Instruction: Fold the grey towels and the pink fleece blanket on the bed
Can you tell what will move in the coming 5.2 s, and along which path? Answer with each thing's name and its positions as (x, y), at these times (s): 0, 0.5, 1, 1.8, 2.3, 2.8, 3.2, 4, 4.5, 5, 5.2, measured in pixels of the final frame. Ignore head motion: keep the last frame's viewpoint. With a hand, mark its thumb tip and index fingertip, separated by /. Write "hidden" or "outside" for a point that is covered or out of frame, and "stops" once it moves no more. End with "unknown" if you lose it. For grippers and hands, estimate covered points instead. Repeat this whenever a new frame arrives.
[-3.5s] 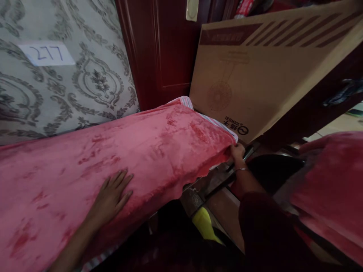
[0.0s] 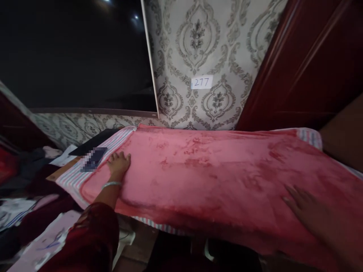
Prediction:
left hand: (128, 155)/(122, 155) (155, 153)/(154, 147) (185, 159)/(183, 151) (196, 160)/(196, 152) (139, 146)/(136, 142) (168, 138)/(165, 134) (183, 141)/(184, 137) unknown

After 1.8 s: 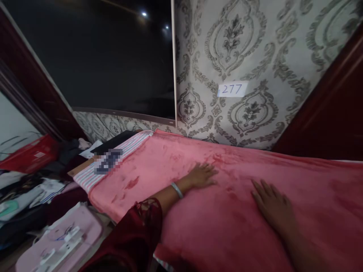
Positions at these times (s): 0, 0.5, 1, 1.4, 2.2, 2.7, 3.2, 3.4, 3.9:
left hand: (216, 182)/(216, 170) (153, 151)/(151, 147) (184, 147)/(181, 143) (201, 154)/(203, 148) unknown
right hand: (254, 192)/(253, 181) (256, 195)/(255, 183) (254, 191)/(253, 181) (255, 193)/(254, 182) (254, 191)/(252, 180) (252, 187)/(251, 178) (252, 185)/(253, 175) (245, 176)/(247, 166) (255, 159)/(255, 153)

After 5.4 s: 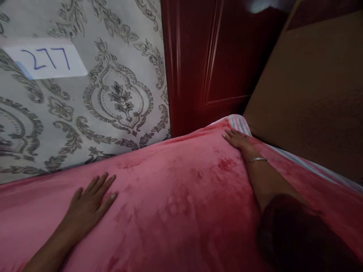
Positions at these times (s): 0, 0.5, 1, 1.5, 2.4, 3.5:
left hand: (110, 194)/(114, 176) (112, 191)/(114, 175) (111, 189)/(113, 174) (151, 253)/(152, 211) (344, 246)/(304, 203) (166, 227)/(161, 195)
right hand: (222, 134)/(224, 130) (239, 144)/(240, 139) (347, 218)/(340, 199) (287, 220)/(275, 194) (305, 197)/(294, 181) (284, 169)/(275, 158)

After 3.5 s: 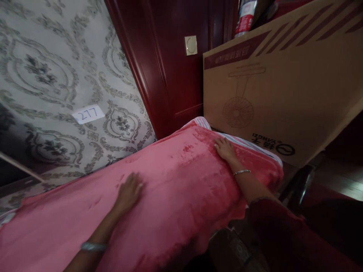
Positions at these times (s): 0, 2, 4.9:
left hand: (151, 178)/(150, 169) (153, 168)/(151, 160) outside

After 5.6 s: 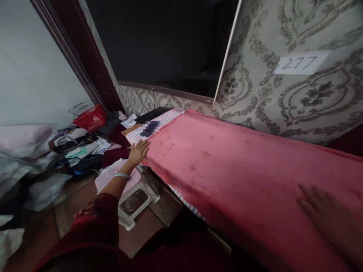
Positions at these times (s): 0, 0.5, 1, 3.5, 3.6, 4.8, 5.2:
left hand: (147, 148)/(150, 143) (185, 164)/(187, 154) unknown

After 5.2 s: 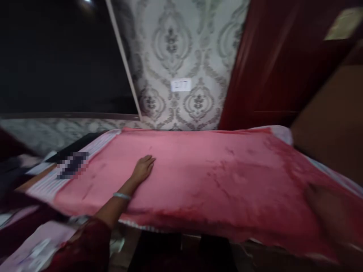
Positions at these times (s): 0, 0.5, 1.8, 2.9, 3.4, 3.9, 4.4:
pink fleece blanket: (181, 174) (181, 174) (181, 174) (118, 181) (94, 185) (99, 188) (129, 185)
left hand: (150, 164)/(154, 159) (111, 166)/(115, 164) (104, 163)/(107, 164) (92, 152)/(96, 151) (83, 146)/(87, 146) (94, 155)/(98, 154) (100, 172)/(105, 172)

